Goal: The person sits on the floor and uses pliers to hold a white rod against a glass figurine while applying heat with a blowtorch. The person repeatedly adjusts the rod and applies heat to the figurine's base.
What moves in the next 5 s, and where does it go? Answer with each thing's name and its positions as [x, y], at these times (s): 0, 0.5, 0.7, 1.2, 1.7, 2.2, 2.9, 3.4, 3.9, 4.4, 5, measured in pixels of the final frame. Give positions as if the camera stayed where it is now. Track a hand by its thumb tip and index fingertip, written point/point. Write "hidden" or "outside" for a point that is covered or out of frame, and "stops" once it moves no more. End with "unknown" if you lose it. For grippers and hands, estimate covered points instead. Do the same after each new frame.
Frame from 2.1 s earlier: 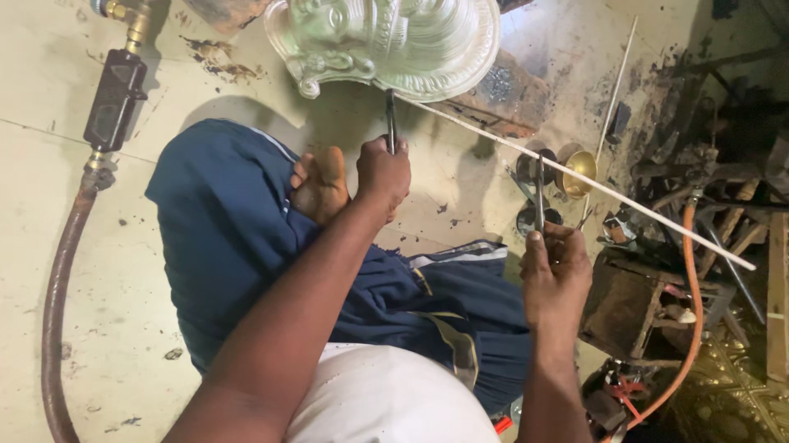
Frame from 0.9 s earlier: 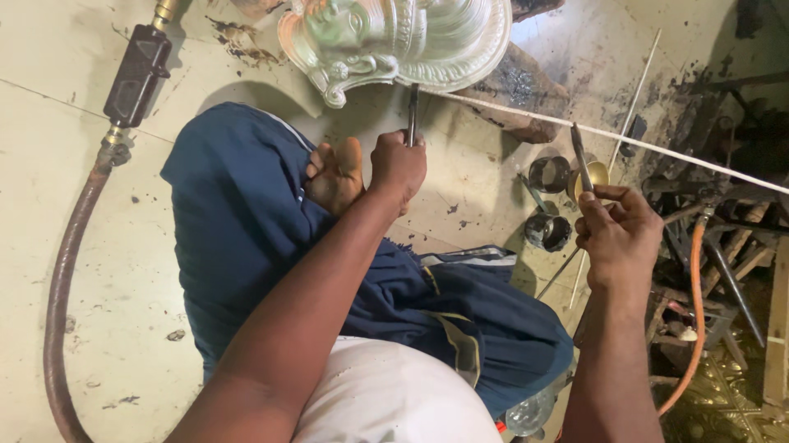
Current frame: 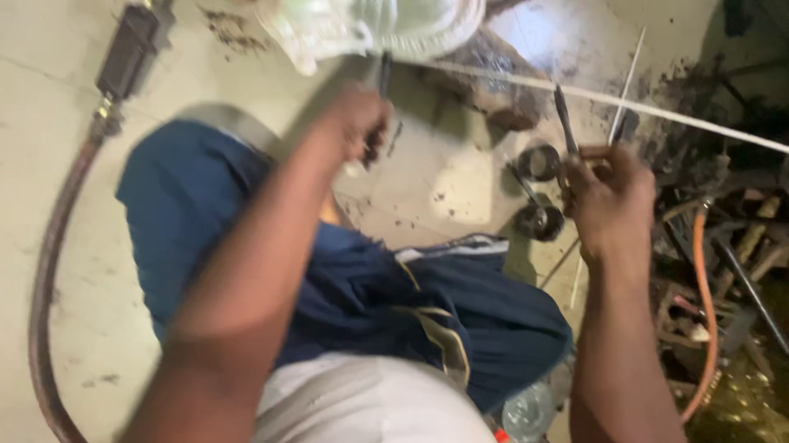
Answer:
silver deity face figurine: [376, 25] [379, 12] [379, 12] [376, 21] [373, 23] [354, 24] [355, 22] [364, 18] [365, 21] [360, 20] [363, 14]
long white rod: [598, 97] [588, 99] [584, 102] [575, 102] [575, 96] [557, 54] [562, 60] [573, 49] [579, 46] [571, 53] [575, 53]
dark metal pliers: [383, 81] [407, 97] [405, 95] [399, 92] [392, 91] [390, 92] [390, 95] [397, 98] stops
long-nose steel pliers: [566, 126] [571, 124] [565, 125] [561, 126] [563, 118] [566, 76] [568, 85] [528, 143] [445, 101] [445, 95] [448, 105]
left hand: [392, 108]/[384, 109] [420, 121]/[417, 124] [416, 116]/[418, 122] [414, 113]/[415, 126] [402, 111]/[404, 119] [398, 112]/[400, 119] [398, 115]/[400, 119] [402, 118]/[403, 124] [406, 121]/[405, 131] [402, 124]/[401, 133] [403, 124]/[402, 125]
right hand: [571, 157]/[575, 156] [581, 161]/[583, 159] [574, 162]/[577, 160] [567, 162]/[571, 160] [576, 151]/[579, 148] [584, 104]/[587, 96] [592, 112]/[587, 110] [528, 155]/[530, 151] [450, 130]/[457, 127] [451, 125]/[460, 119] [439, 141]/[432, 132]

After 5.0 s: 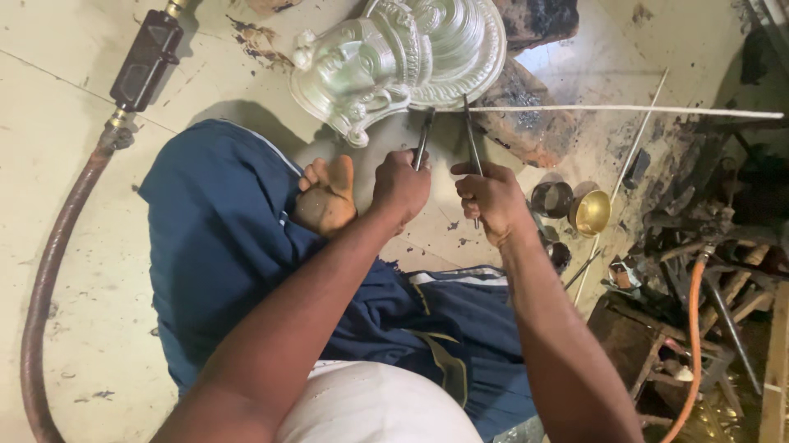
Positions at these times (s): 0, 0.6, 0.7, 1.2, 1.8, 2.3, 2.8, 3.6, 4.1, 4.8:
silver deity face figurine: [399, 59] [456, 49] [472, 47] [476, 52] [462, 56] [480, 65] [474, 60] [474, 60] [474, 60] [463, 61]
long white rod: [604, 107] [600, 163] [596, 175] [528, 183] [528, 187] [532, 187] [531, 188] [551, 187] stops
dark metal pliers: [423, 140] [452, 135] [453, 129] [434, 110] [422, 111] [433, 118] [428, 127] [429, 126] [425, 116] [422, 110]
long-nose steel pliers: [473, 148] [489, 148] [488, 145] [453, 141] [453, 140] [484, 195] [495, 196] [510, 189] stops
left hand: [426, 162]/[424, 161] [450, 164]/[443, 161] [448, 155]/[442, 153] [428, 134]/[419, 129] [426, 130]/[417, 129] [436, 138]/[428, 145] [434, 144]/[428, 150] [438, 139]/[431, 148] [429, 133]/[419, 140] [429, 116]/[417, 120]
right hand: [462, 183]/[454, 172] [458, 180]/[455, 165] [457, 167]/[454, 159] [426, 147]/[424, 154] [434, 158]/[429, 162] [475, 218]/[474, 201] [482, 213]/[476, 204] [499, 214]/[503, 198] [496, 218]/[499, 205] [498, 214]/[508, 193]

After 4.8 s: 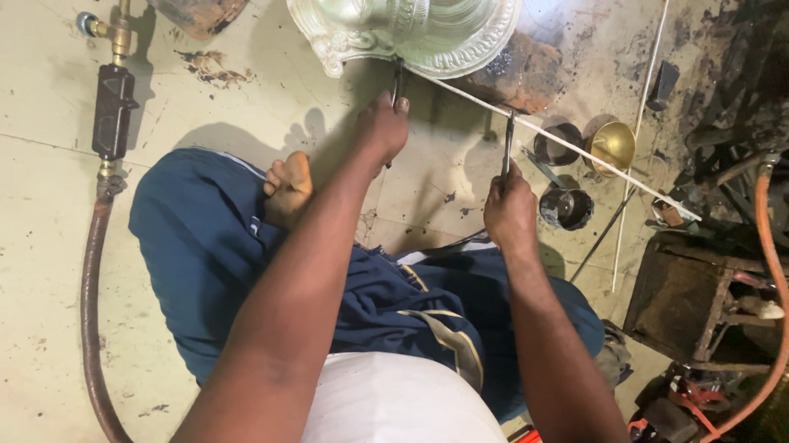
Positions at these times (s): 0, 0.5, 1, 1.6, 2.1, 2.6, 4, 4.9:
long white rod: [557, 140] [568, 136] [583, 131] [591, 119] [591, 90] [582, 55] [528, 4] outside
long-nose steel pliers: [508, 148] [510, 143] [519, 140] [530, 132] [550, 120] [564, 93] [565, 16] [562, 16]
left hand: [403, 96]/[395, 102] [411, 88]/[403, 120] [409, 94]/[402, 119] [411, 97]/[405, 117] [413, 97]/[406, 119] [415, 97]/[407, 120] [412, 91]/[403, 108] [413, 90]/[402, 111]
right hand: [497, 181]/[506, 157] [502, 174]/[511, 150] [518, 170]/[527, 142] [530, 168]/[538, 137] [556, 153]/[559, 121] [574, 126]/[580, 97] [591, 41]/[587, 17] [584, 43]/[583, 14]

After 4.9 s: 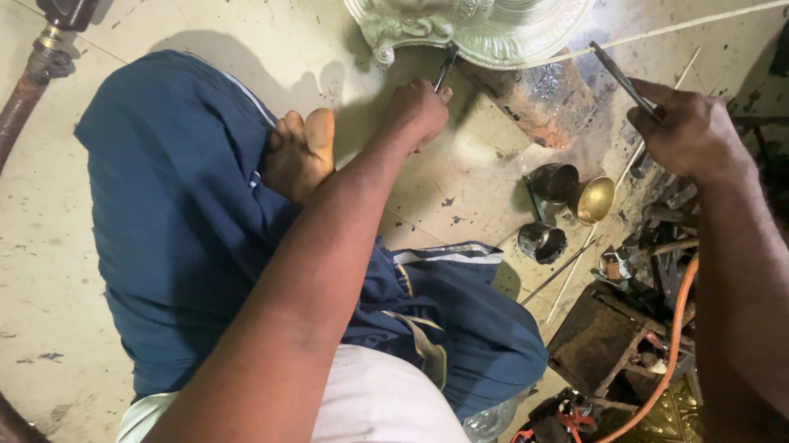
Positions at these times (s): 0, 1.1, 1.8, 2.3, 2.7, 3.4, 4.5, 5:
long white rod: [616, 42] [603, 33] [583, 36] [584, 37] [586, 39] [577, 36] [548, 24] [546, 23]
dark metal pliers: [444, 71] [463, 101] [479, 105] [491, 106] [504, 102] [490, 99] [466, 69] [463, 60]
long-nose steel pliers: [623, 80] [616, 72] [616, 66] [616, 66] [619, 67] [612, 66] [596, 48] [594, 49]
left hand: [450, 88]/[426, 104] [469, 113]/[455, 127] [489, 109]/[478, 124] [502, 111]/[491, 129] [516, 108]/[506, 124] [502, 104]/[497, 116] [477, 82]/[469, 102] [477, 68]/[458, 74]
right hand: [635, 115]/[638, 87] [625, 110]/[630, 84] [624, 106]/[632, 85] [623, 104]/[630, 85] [628, 105]/[635, 84] [619, 104]/[629, 83] [605, 84]/[610, 69] [598, 88]/[604, 68]

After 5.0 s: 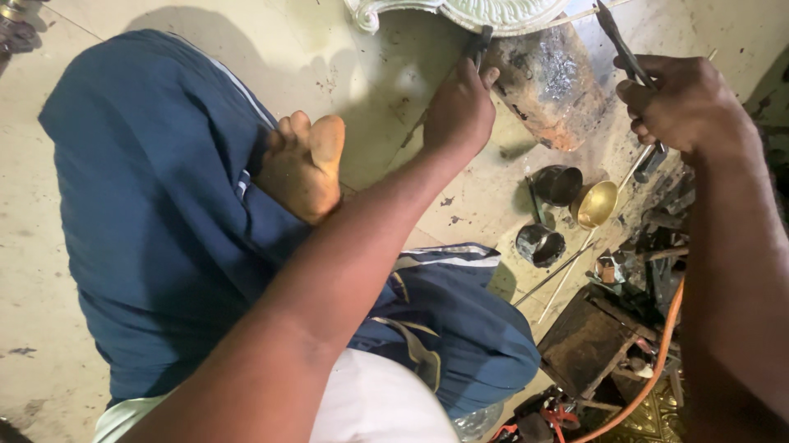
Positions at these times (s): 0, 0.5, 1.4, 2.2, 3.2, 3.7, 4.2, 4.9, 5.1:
silver deity face figurine: [475, 12] [453, 10] [445, 5] outside outside outside outside stops
long white rod: [573, 17] [643, 46] [653, 53] [645, 44] [602, 33] [568, 24] [576, 20] [573, 16] [572, 14]
dark metal pliers: [480, 54] [452, 79] [440, 80] [437, 74] [439, 73] stops
long-nose steel pliers: [624, 49] [598, 112] [625, 117] [646, 87] [640, 54] [657, 26] [649, 18] [654, 7] [655, 11]
left hand: [495, 64]/[473, 69] [458, 104]/[441, 104] [451, 100]/[431, 109] [447, 96]/[427, 105] [445, 95]/[429, 104] [445, 94]/[428, 98] stops
right hand: [624, 93]/[632, 71] [594, 149]/[592, 118] [618, 153]/[633, 120] [639, 124]/[637, 121] [637, 91]/[641, 96] [660, 66]/[673, 81] [650, 53]/[666, 62] [662, 37]/[674, 41] [658, 34]/[664, 45]

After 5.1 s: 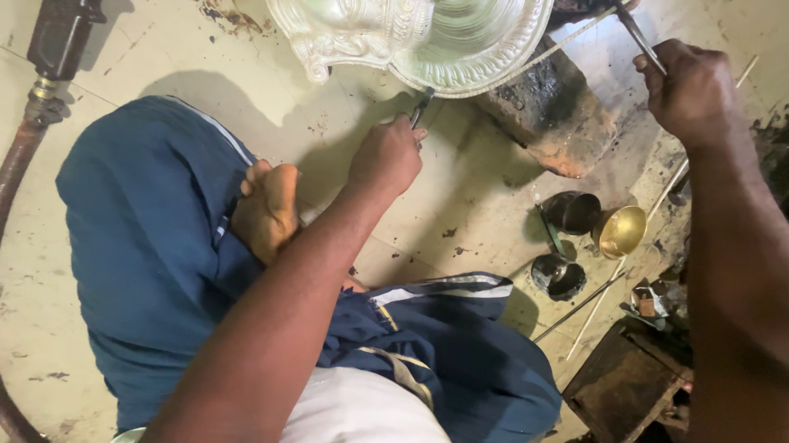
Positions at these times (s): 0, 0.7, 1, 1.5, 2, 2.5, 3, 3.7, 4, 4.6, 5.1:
silver deity face figurine: [413, 39] [414, 42] [412, 42] [413, 42] [405, 40] [401, 32] [402, 36] [404, 38] [404, 31] [432, 43] [501, 76]
long white rod: [555, 48] [554, 49] [552, 52] [551, 55] [546, 63] [552, 61] [548, 68] [553, 68] [559, 64] [590, 88] [624, 191]
long-nose steel pliers: [640, 39] [642, 45] [636, 50] [631, 54] [620, 132] [584, 184] [533, 159] [547, 120] [546, 114] [544, 141] [517, 196]
left hand: [421, 132]/[407, 138] [421, 134]/[406, 141] [421, 134]/[406, 139] [422, 134]/[407, 138] [420, 138]/[402, 140] [418, 140]/[400, 138] [418, 139]/[399, 139] [420, 138]/[404, 140] [417, 141]/[401, 141] [411, 144]/[393, 139] [406, 130]/[390, 121]
right hand: [645, 62]/[655, 72] [643, 69]/[645, 86] [645, 81]/[643, 86] [634, 77]/[636, 92] [601, 192]/[592, 146] [545, 227]/[572, 175] [528, 215]/[532, 173] [541, 163]/[560, 141] [548, 148]/[556, 154] [546, 189]/[548, 175] [501, 222]/[502, 230]

